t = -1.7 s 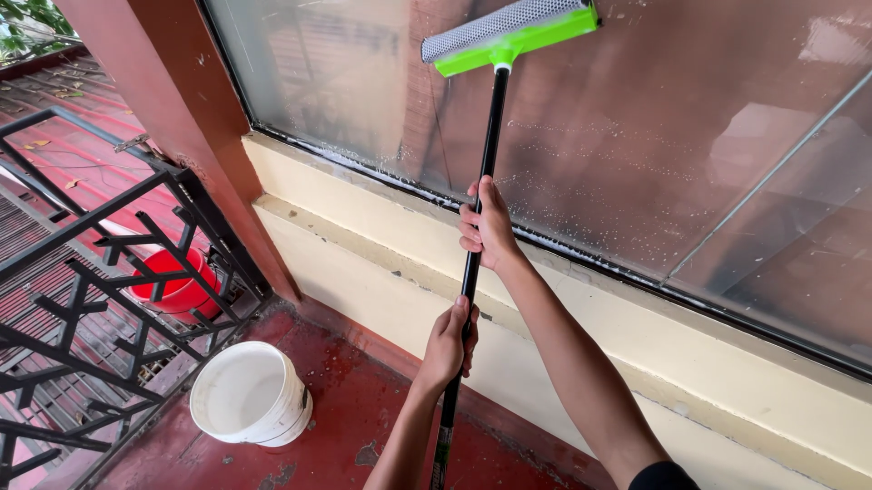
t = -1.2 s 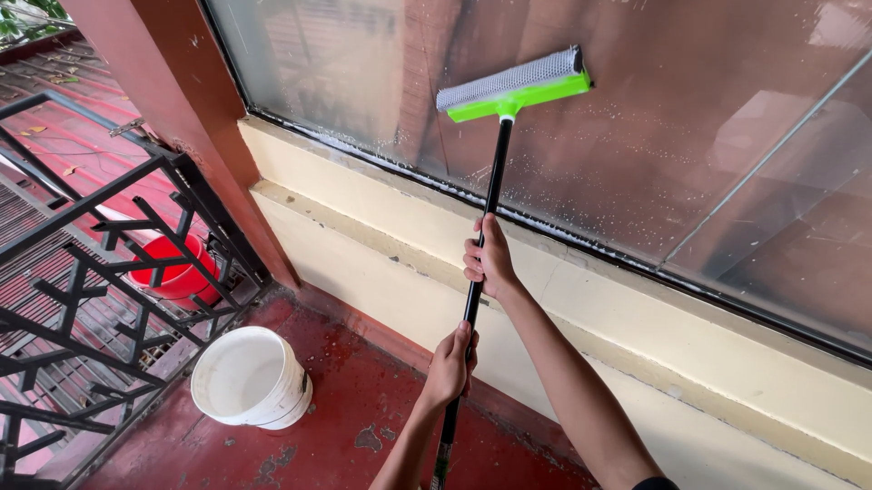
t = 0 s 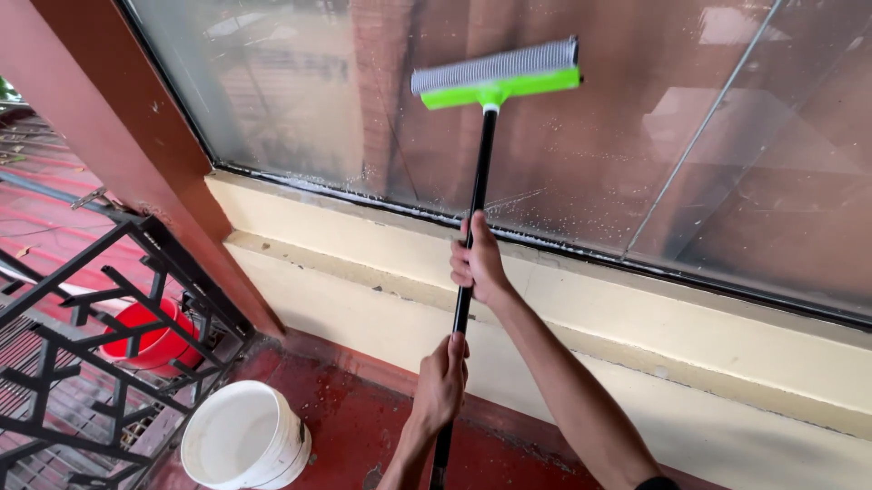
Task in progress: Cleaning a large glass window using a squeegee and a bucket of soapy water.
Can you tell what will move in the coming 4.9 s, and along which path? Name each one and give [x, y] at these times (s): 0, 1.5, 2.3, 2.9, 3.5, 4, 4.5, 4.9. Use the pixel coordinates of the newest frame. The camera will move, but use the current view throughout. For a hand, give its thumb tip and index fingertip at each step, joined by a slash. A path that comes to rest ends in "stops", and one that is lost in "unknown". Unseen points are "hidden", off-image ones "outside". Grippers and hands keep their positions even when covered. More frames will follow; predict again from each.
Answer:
green squeegee with long black handle: [481, 181] [555, 158] [546, 206] [563, 243] [579, 272] [577, 282] [581, 291] [581, 302]
left hand: [454, 333]/[465, 361] [535, 315]/[546, 347] [536, 357]/[546, 393] [554, 385]/[564, 421] [568, 407]/[574, 440] [561, 409]/[561, 439] [557, 407]/[557, 438] [558, 412]/[551, 440]
right hand: [480, 212]/[464, 233] [548, 182]/[532, 206] [542, 227]/[529, 253] [558, 262]/[544, 285] [576, 289]/[560, 312] [574, 299]/[558, 320] [575, 306]/[559, 324] [577, 316]/[561, 332]

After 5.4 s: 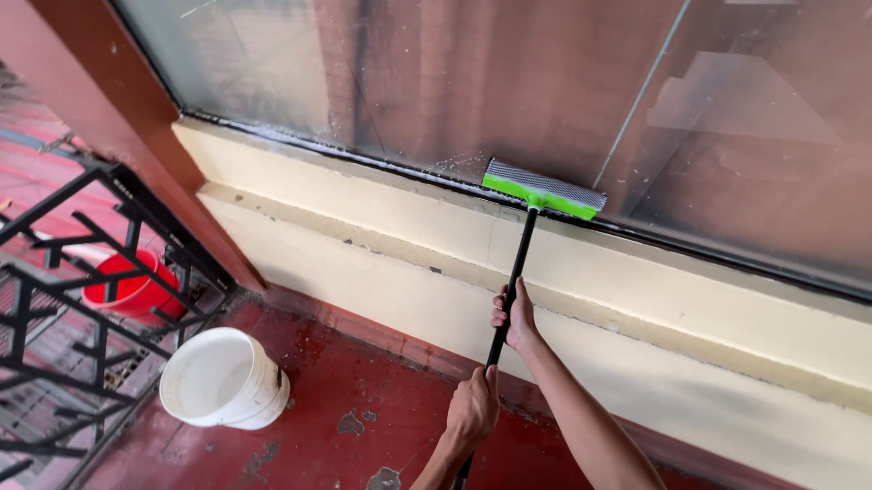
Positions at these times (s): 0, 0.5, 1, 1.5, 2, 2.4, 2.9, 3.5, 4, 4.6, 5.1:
green squeegee with long black handle: [520, 259] [468, 220] [287, 74] [288, 37] [295, 32] [322, 70] [349, 121] [384, 178] [400, 199] [411, 212] [408, 214]
left hand: [492, 365]/[488, 388] [438, 343]/[448, 373] [274, 223]/[299, 255] [283, 174]/[312, 196] [284, 163]/[315, 173] [307, 200]/[331, 211] [331, 215]/[345, 242] [363, 262]/[369, 289] [377, 276]/[379, 303] [384, 282]/[381, 305] [376, 286]/[374, 309]
right hand: [519, 276]/[504, 293] [469, 245]/[450, 248] [291, 100]/[283, 107] [297, 66]/[289, 73] [317, 53]/[297, 70] [335, 91]/[319, 109] [361, 142]/[344, 159] [390, 196]/[371, 210] [408, 215]/[385, 225] [420, 227]/[397, 232] [417, 231]/[395, 238]

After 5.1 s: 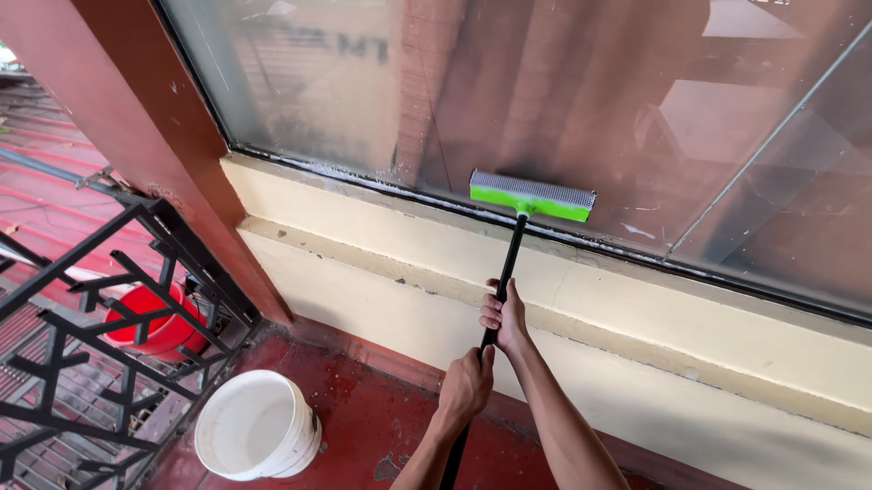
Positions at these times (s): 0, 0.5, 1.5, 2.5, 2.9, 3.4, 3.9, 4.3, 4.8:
green squeegee with long black handle: [510, 263] [462, 222] [519, 258] [579, 286] [599, 301] [609, 294] [582, 265] [591, 269] [607, 286]
left hand: [489, 345]/[482, 368] [449, 316]/[458, 343] [507, 352]/[514, 383] [568, 380]/[565, 411] [590, 394]/[577, 418] [593, 390]/[579, 413] [567, 362]/[567, 395] [580, 368]/[578, 397] [597, 380]/[590, 409]
right hand: [512, 278]/[489, 285] [464, 239]/[450, 259] [518, 274]/[503, 294] [578, 302]/[559, 319] [596, 315]/[578, 328] [606, 306]/[585, 320] [580, 280]/[560, 302] [589, 284]/[569, 305] [607, 302]/[586, 319]

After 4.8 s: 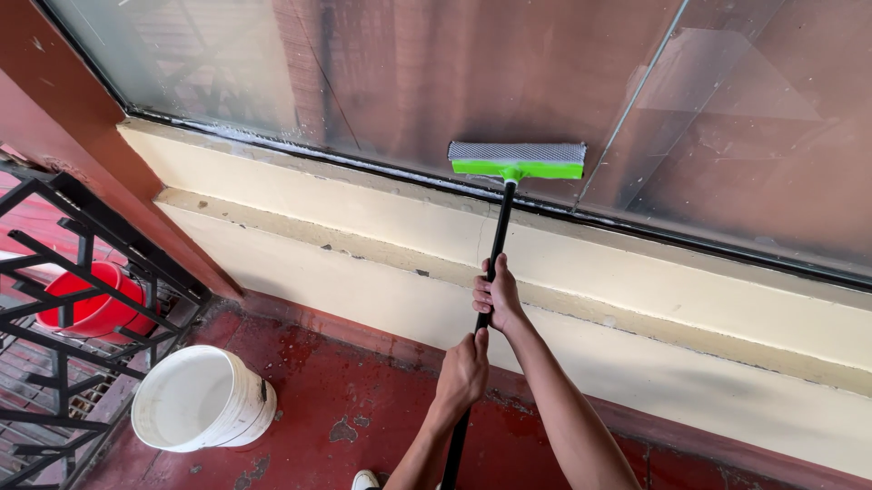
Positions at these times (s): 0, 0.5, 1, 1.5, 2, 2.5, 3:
green squeegee with long black handle: [500, 235] [506, 247] [449, 231] [314, 212] [338, 189] [316, 214] [278, 211]
left hand: [482, 329]/[479, 357] [486, 333]/[478, 357] [419, 331]/[414, 354] [274, 307]/[277, 329] [312, 296]/[312, 304] [282, 309]/[288, 321] [240, 289]/[243, 301]
right hand: [504, 253]/[484, 271] [510, 263]/[492, 277] [458, 248]/[439, 265] [326, 232]/[307, 246] [311, 212]/[294, 227] [311, 238]/[298, 253] [277, 230]/[266, 246]

